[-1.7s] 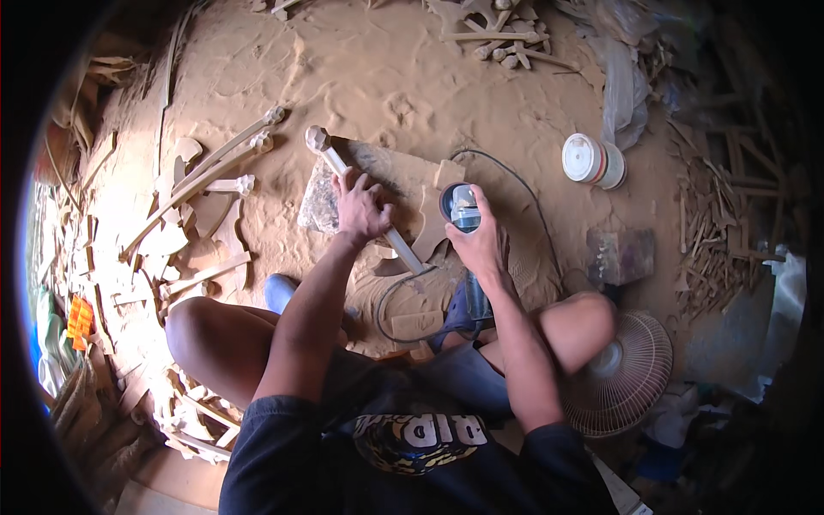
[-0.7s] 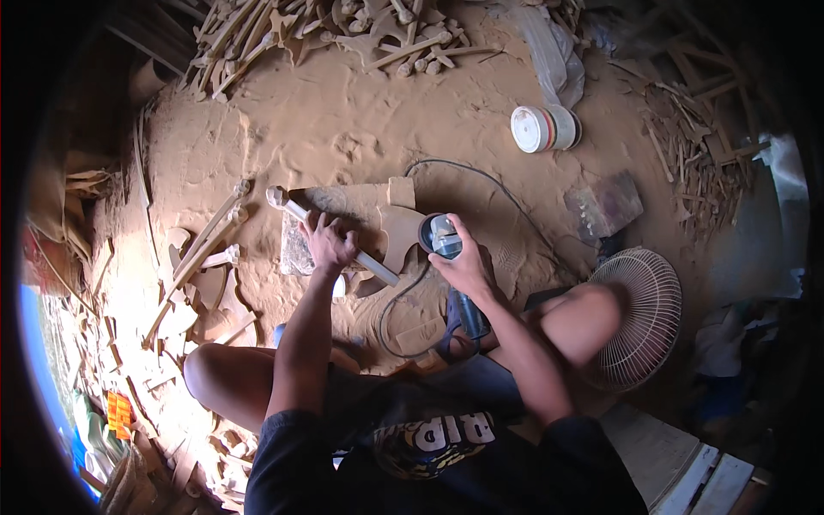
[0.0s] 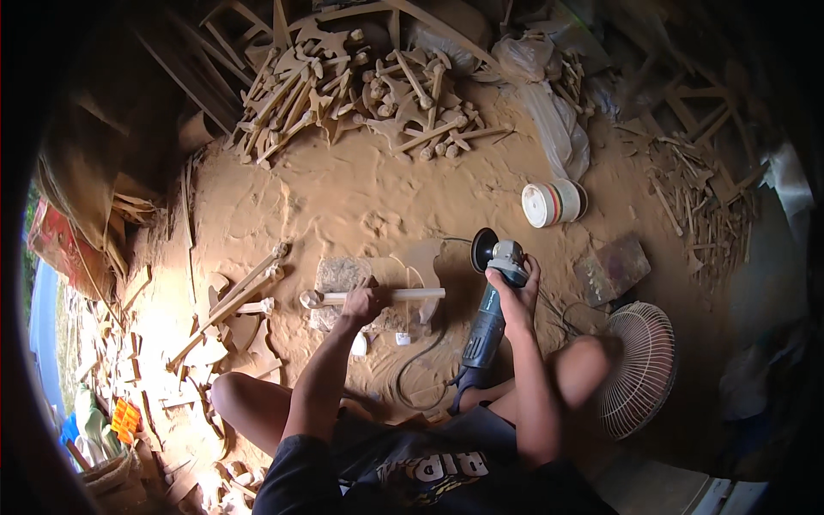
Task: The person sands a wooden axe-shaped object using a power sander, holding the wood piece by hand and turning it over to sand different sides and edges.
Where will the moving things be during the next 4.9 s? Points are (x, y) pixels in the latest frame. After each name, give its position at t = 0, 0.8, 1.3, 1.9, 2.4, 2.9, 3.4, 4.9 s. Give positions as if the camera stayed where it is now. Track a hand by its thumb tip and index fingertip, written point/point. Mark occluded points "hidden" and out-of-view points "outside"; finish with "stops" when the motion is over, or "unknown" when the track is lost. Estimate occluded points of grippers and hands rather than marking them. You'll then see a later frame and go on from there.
teal corded power sander: (492, 309) (439, 278) (454, 273) (458, 272) (448, 274) (455, 274) (458, 280) (436, 260)
left hand: (389, 299)/(386, 288) (409, 309)/(392, 306) (405, 312)/(392, 306) (402, 312)/(390, 306) (403, 312)/(391, 303) (405, 314)/(394, 303) (406, 314)/(390, 309) (406, 311)/(386, 312)
right hand: (489, 271)/(523, 254) (417, 269)/(431, 233) (434, 262)/(450, 235) (440, 259)/(456, 232) (431, 261)/(447, 230) (438, 259)/(457, 228) (439, 264)/(457, 232) (411, 254)/(416, 225)

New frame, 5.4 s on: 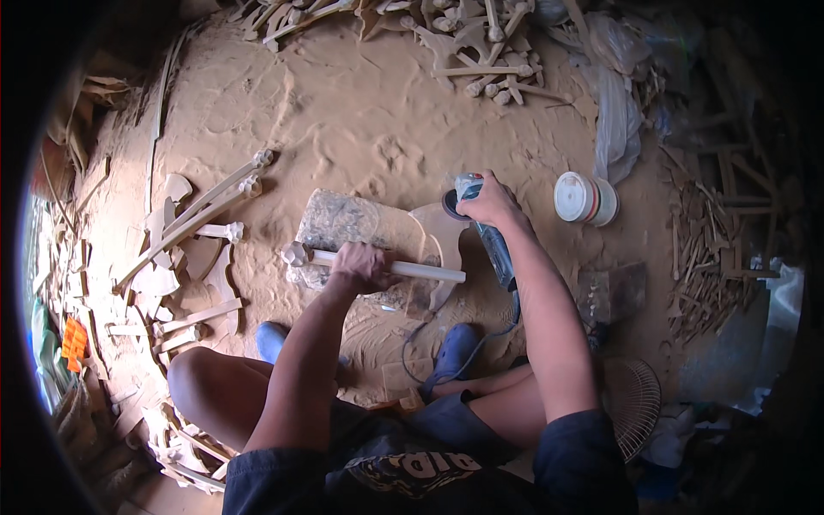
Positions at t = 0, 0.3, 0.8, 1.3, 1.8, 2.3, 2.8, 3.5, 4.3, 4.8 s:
wooden axe with faceted knob: (395, 268) (397, 269) (396, 268) (394, 267) (396, 268) (402, 263) (394, 254) (374, 248) (397, 244) (394, 243)
teal corded power sander: (488, 232) (506, 238) (497, 233) (467, 233) (507, 241) (596, 284) (596, 309) (540, 346) (495, 339) (488, 343)
left hand: (403, 281)/(381, 270) (404, 282)/(384, 268) (403, 281)/(380, 270) (403, 281)/(380, 269) (404, 283)/(379, 268) (407, 273)/(382, 259) (386, 255)/(378, 239) (394, 222)/(391, 218) (422, 218)/(411, 234) (420, 221)/(412, 228)
right hand: (465, 209)/(484, 177) (486, 214)/(508, 188) (476, 203)/(500, 175) (441, 212)/(460, 176) (492, 214)/(518, 197) (594, 250)/(625, 230) (614, 278)/(637, 264) (570, 311)/(559, 303) (492, 304)/(505, 296) (485, 306)/(480, 317)

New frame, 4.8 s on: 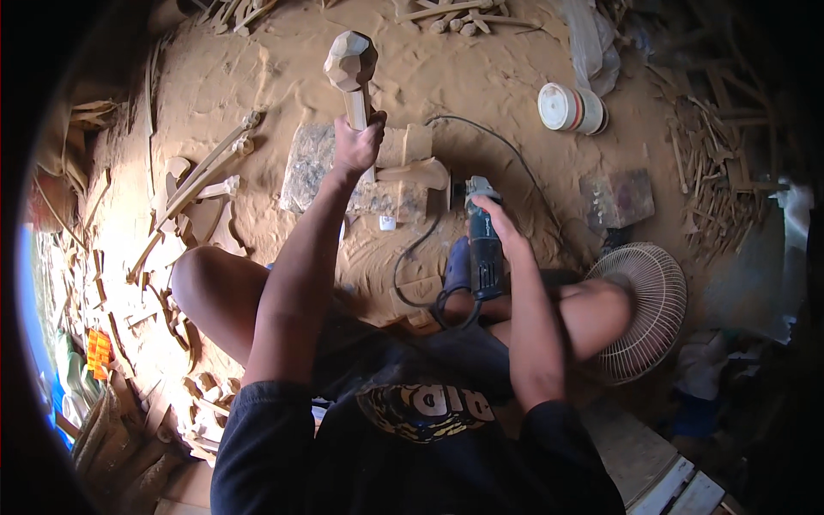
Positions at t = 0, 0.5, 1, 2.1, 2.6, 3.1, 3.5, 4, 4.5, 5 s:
wooden axe with faceted knob: (364, 142) (359, 145) (354, 142) (342, 215) (367, 239) (366, 223) (338, 224) (347, 202) (305, 179) (333, 191)
teal corded power sander: (484, 238) (469, 250) (476, 230) (466, 217) (501, 224) (520, 223) (511, 225) (529, 228) (498, 224) (502, 176)
left hand: (383, 116)/(379, 125) (373, 115)/(369, 129) (368, 115)/(363, 126) (351, 228)/(348, 224) (375, 284)/(367, 262) (355, 240)/(361, 256) (336, 285)/(331, 276) (295, 209)/(296, 203) (281, 169)/(252, 182) (339, 144)/(339, 152)
right hand: (472, 198)/(471, 214) (465, 204)/(458, 225) (456, 190)/(499, 171) (481, 171)/(471, 183) (517, 177)/(503, 187) (549, 178)/(531, 173) (542, 178)/(525, 171) (549, 190)/(534, 182) (527, 193)/(497, 175) (476, 166)/(509, 104)

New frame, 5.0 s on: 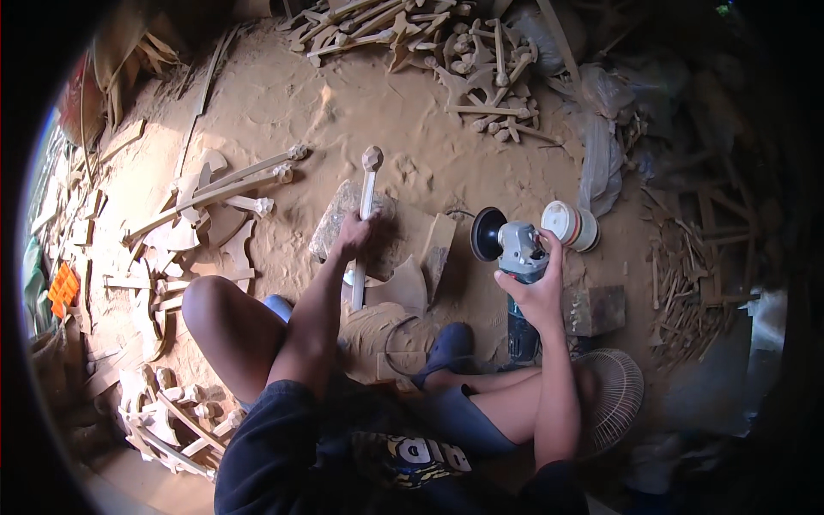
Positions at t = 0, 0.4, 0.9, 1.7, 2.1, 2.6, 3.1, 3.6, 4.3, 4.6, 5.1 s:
wooden axe with faceted knob: (362, 251) (367, 256) (368, 256) (369, 251) (368, 254) (379, 252) stops
teal corded power sander: (521, 283) (441, 274) (437, 275) (442, 270) (450, 268) (458, 275) (435, 291) (433, 293) (449, 278) (452, 268) (493, 304)
left hand: (381, 212)/(377, 219) (382, 215)/(373, 221) (383, 217)/(374, 221) (382, 217)/(373, 220) (380, 216)/(372, 219) (376, 214)/(374, 215) (374, 212)/(365, 213) (374, 211)/(364, 213) (372, 213)/(364, 211) (373, 213)/(366, 214) (365, 205)/(372, 214)
right hand: (504, 271)/(541, 230) (435, 284)/(426, 240) (424, 279)/(411, 239) (424, 277)/(414, 235) (430, 271)/(418, 230) (448, 279)/(442, 234) (421, 299)/(409, 256) (417, 303)/(405, 261) (432, 281)/(411, 245) (436, 274)/(415, 235) (483, 276)/(514, 248)

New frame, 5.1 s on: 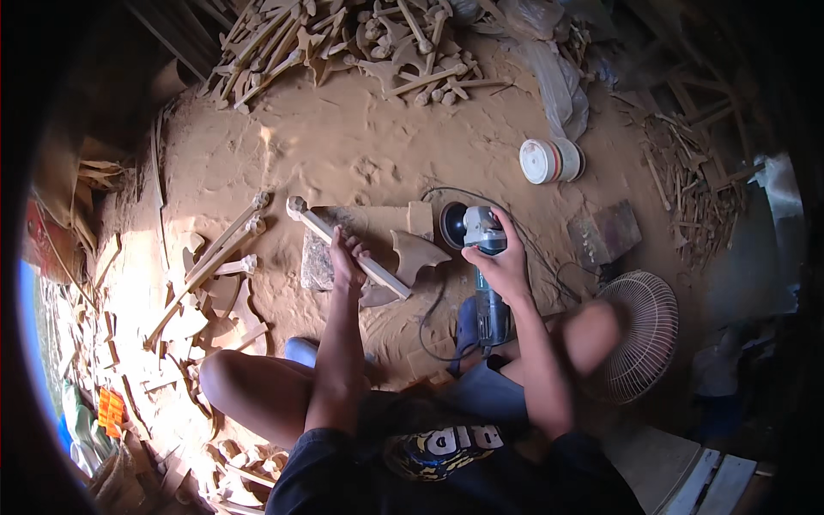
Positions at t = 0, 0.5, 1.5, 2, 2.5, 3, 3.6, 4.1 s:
teal corded power sander: (488, 274) (476, 309) (467, 303) (462, 314) (454, 319) (454, 312) (455, 305) (450, 311)
left hand: (335, 224)/(345, 230) (339, 230)/(343, 245) stops
right hand: (468, 251)/(489, 211) (457, 288)/(479, 253) (452, 281)/(473, 247) (443, 300)/(461, 260) (434, 309)/(445, 263) (435, 295)/(453, 254) (437, 283)/(459, 245) (428, 295)/(445, 255)

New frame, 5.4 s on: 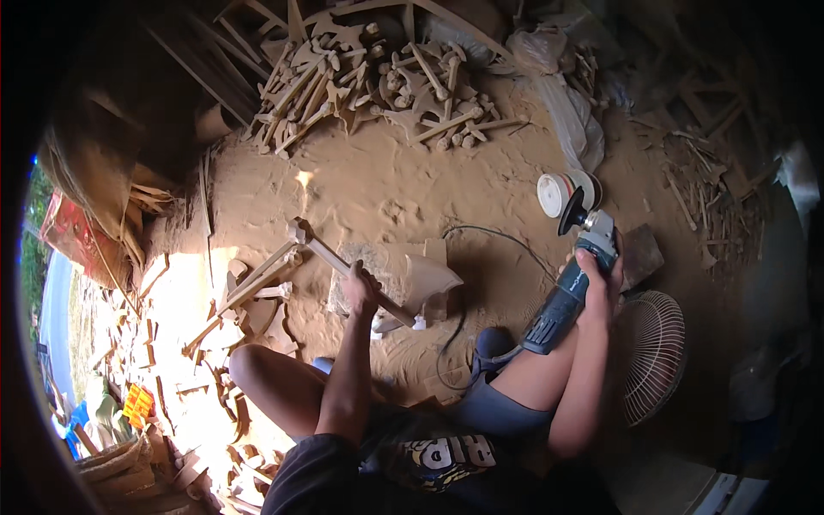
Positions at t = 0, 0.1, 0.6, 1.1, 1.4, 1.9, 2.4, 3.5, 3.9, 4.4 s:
wooden axe with faceted knob: (377, 296) (365, 272) (173, 277) (160, 404) (203, 461) outside outside stops
teal corded power sander: (573, 286) (579, 279) (568, 268) (557, 250) (550, 246) hidden hidden hidden (583, 269) (576, 266)
wooden axe with faceted knob: hidden hidden hidden (226, 406) (226, 406) (226, 406) (226, 406) (195, 404) (238, 442) (279, 418)
left hand: (363, 260)/(363, 272) (346, 234)/(345, 251) (178, 280)/(171, 255) (168, 383)/(174, 365) (206, 435)/(210, 430) (229, 496)/(227, 495) (274, 380)/(264, 376) (151, 382)/(162, 388) (257, 473)/(260, 467) (297, 464)/(299, 460)
right hand: (581, 254)/(608, 229) (588, 249)/(605, 235) (595, 228)/(583, 230) (576, 210)/(562, 206) (567, 201)/(556, 201) unknown

